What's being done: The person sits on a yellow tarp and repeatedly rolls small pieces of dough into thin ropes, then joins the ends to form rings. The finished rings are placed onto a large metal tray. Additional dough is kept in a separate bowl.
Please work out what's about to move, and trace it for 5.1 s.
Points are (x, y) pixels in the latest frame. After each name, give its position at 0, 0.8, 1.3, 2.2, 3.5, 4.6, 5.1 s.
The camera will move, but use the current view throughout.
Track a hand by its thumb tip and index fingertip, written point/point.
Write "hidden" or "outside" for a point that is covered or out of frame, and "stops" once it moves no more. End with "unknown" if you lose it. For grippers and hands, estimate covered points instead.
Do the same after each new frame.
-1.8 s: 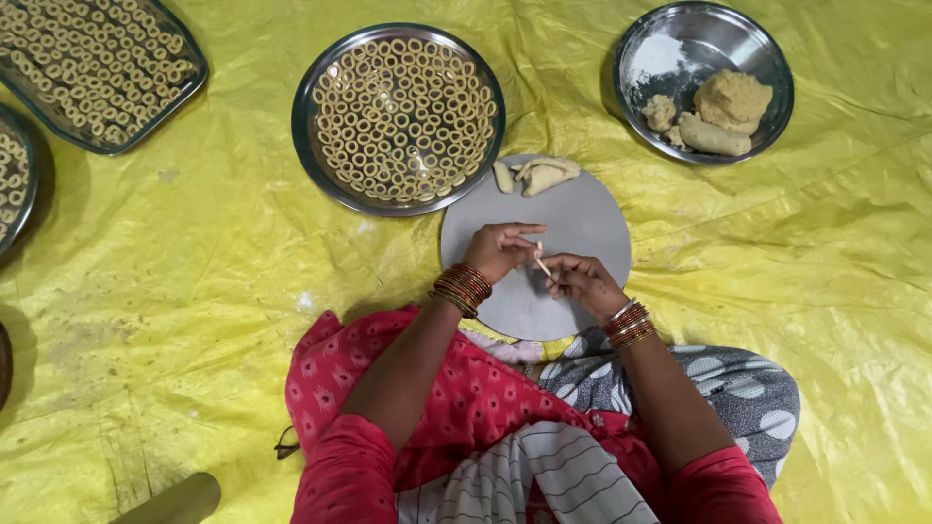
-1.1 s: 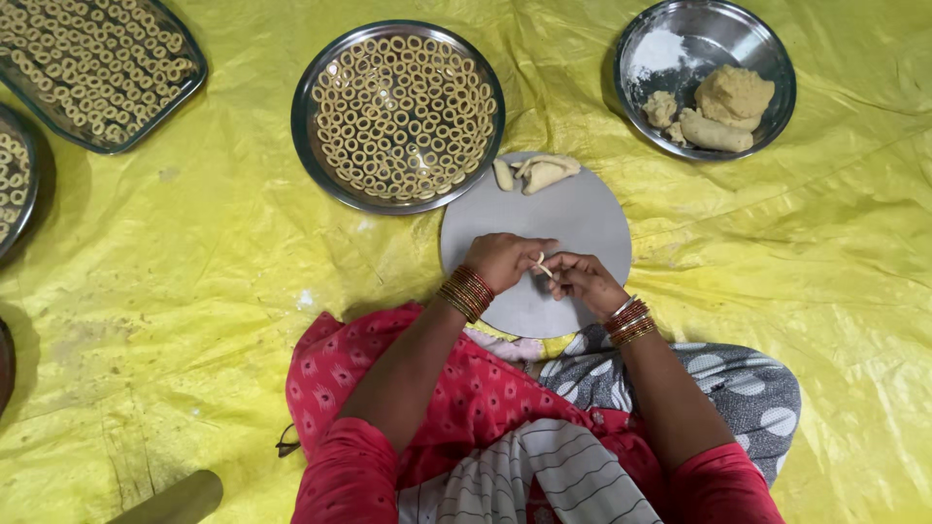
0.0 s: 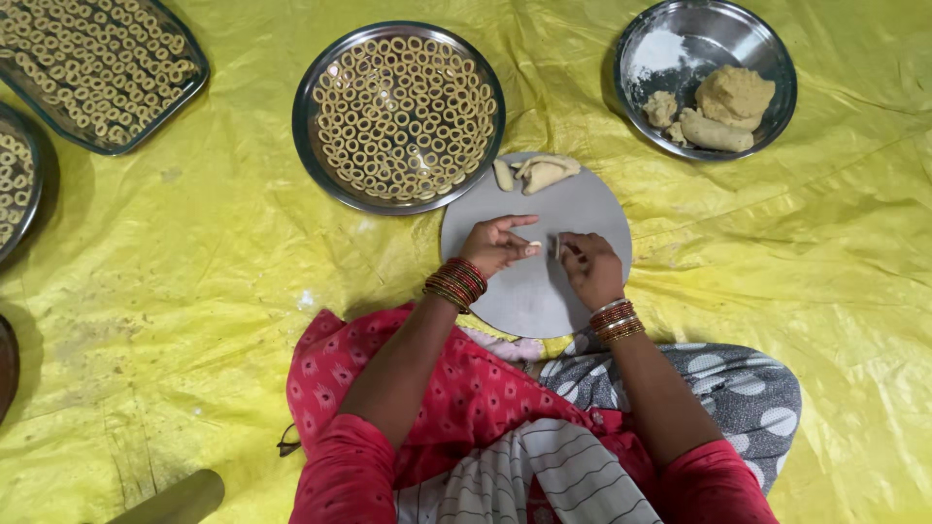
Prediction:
thin dough rope / ring: (534, 246) (542, 251) (528, 253) (513, 241) hidden hidden hidden
left hand: (532, 253)/(536, 221) (530, 253)/(538, 234) (517, 261)/(522, 240) (472, 233)/(473, 223) (459, 237)/(459, 234) stops
right hand: (566, 252)/(563, 239) (558, 257)/(547, 246) (561, 253)/(554, 239) (525, 254)/(519, 244) (511, 241)/(561, 205) (498, 279)/(544, 236) (483, 302)/(519, 247)

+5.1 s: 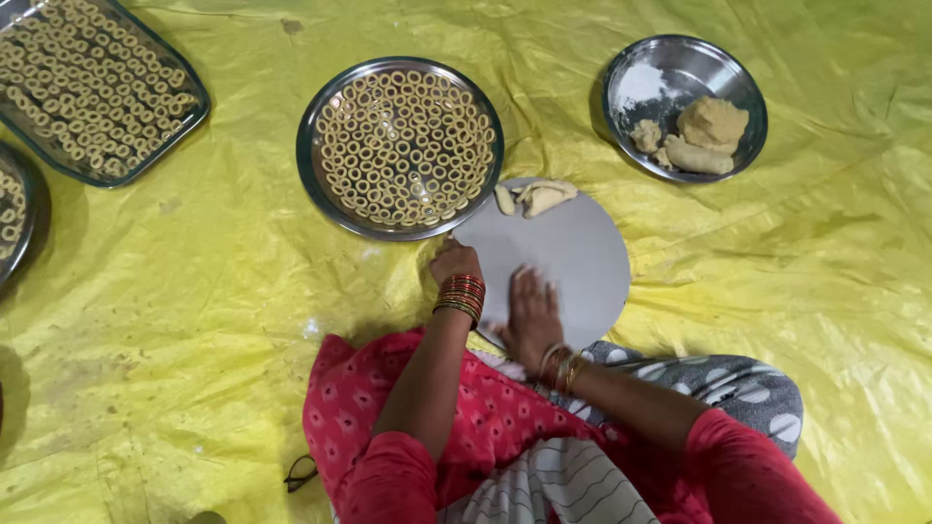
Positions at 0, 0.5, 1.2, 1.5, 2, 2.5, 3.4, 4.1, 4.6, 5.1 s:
thin dough rope / ring: hidden hidden hidden (571, 262) (527, 285) (537, 278) (554, 267) (576, 257) (568, 263) (549, 278)
right hand: (488, 322)/(521, 268) (491, 315)/(526, 265) (525, 256)/(569, 225) (598, 206)/(631, 198) (492, 338)/(525, 290) (489, 311)/(531, 261) (528, 277)/(579, 245) (548, 281)/(597, 251) (539, 299)/(586, 265) (516, 343)/(556, 297)

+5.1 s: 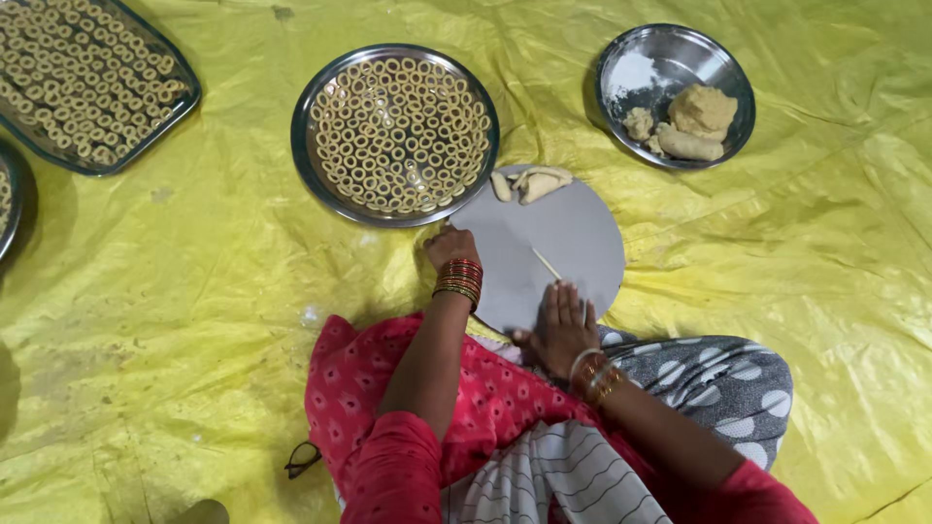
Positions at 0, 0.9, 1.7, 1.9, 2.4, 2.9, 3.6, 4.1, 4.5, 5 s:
thin dough rope / ring: (548, 265) (539, 255) (544, 250) (549, 251) (563, 252) (552, 269) (553, 252) (545, 253) (533, 259) (540, 254)
right hand: (516, 328)/(556, 283) (510, 285)/(549, 242) (512, 278)/(554, 239) (500, 297)/(538, 253) (552, 261)/(592, 225) (535, 308)/(576, 261) (526, 285)/(571, 249) (514, 287)/(560, 250) (509, 295)/(550, 250) (500, 288)/(537, 248)

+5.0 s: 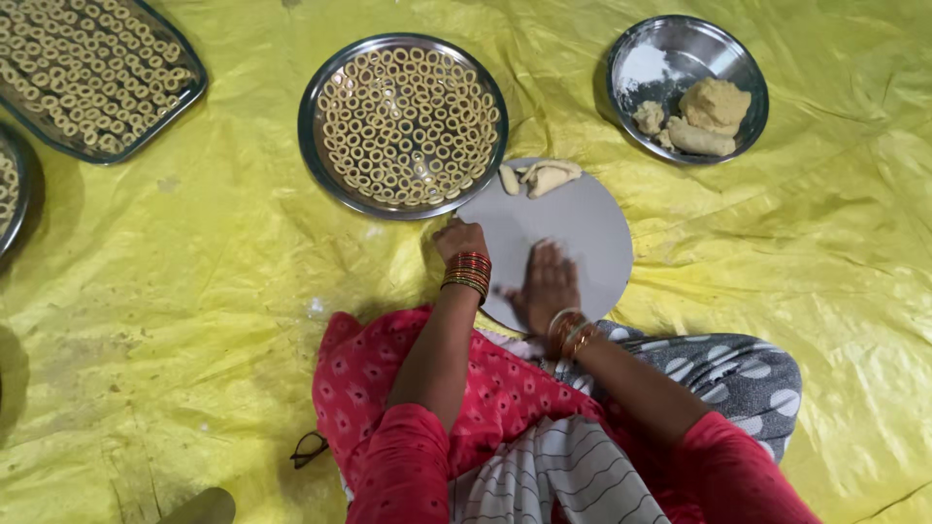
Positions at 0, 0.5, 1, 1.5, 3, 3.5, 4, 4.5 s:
thin dough rope / ring: (545, 247) (553, 242) (540, 263) (566, 255) (561, 265) (576, 252) (573, 244) (554, 262)
left hand: (470, 239)/(468, 238) (469, 240)/(466, 237) (468, 239)/(465, 237) (466, 240)/(465, 237) (547, 276)/(559, 262) (556, 267)/(558, 258) (548, 246)/(554, 243) (554, 246)/(562, 239)
right hand: (503, 281)/(542, 240) (517, 275)/(563, 237) (512, 301)/(549, 258) (555, 284)/(594, 249) (576, 264)/(573, 261) (609, 251)/(601, 250) (596, 260)/(595, 251) (567, 280)/(561, 270)

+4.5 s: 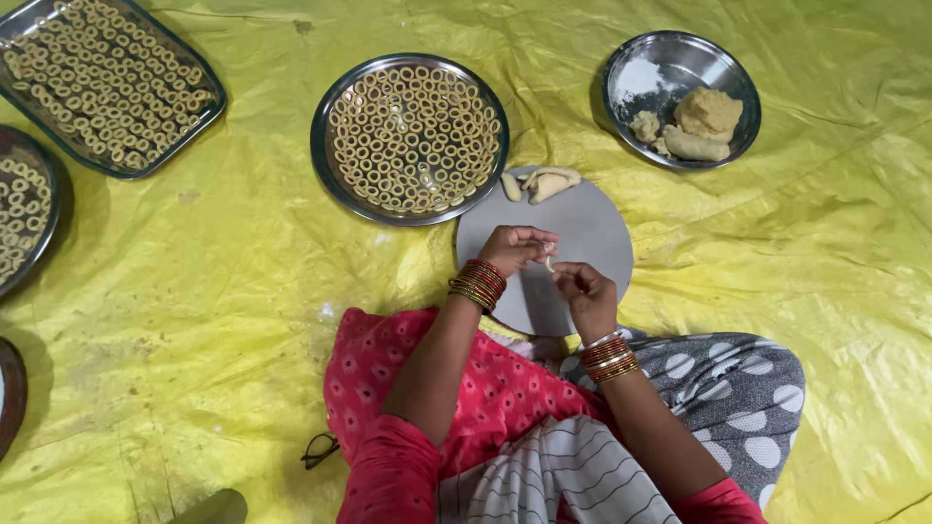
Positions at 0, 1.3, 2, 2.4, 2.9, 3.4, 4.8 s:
left hand: (548, 247)/(556, 240) (541, 267)/(556, 247) (538, 273)/(540, 247) (539, 266)/(538, 240) (533, 263)/(541, 246) stops
right hand: (562, 279)/(556, 269) (567, 272)/(558, 267) (588, 267)/(582, 264) (577, 273)/(578, 261) (553, 281)/(544, 267) (552, 277)/(547, 270) (555, 275)/(547, 274)

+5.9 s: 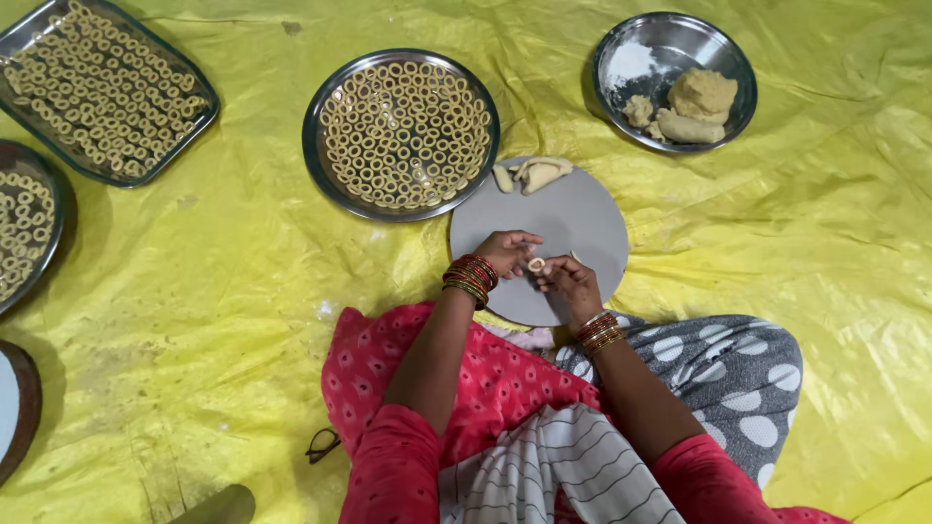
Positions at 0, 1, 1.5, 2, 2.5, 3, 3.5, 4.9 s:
thin dough rope / ring: (536, 265) (490, 208) hidden hidden hidden hidden hidden hidden
left hand: (533, 251)/(542, 243) (325, 196)/(318, 190) (320, 196)/(317, 190) (324, 196)/(322, 190) (329, 193)/(328, 187) (332, 195)/(334, 187) (335, 193)/(332, 187) (439, 225)/(431, 213)
right hand: (551, 268)/(543, 268) (495, 210)/(493, 206) (429, 216)/(424, 210) (423, 220)/(420, 210) (428, 219)/(421, 212) (425, 221)/(417, 208) (442, 230)/(427, 204) (566, 263)/(571, 247)

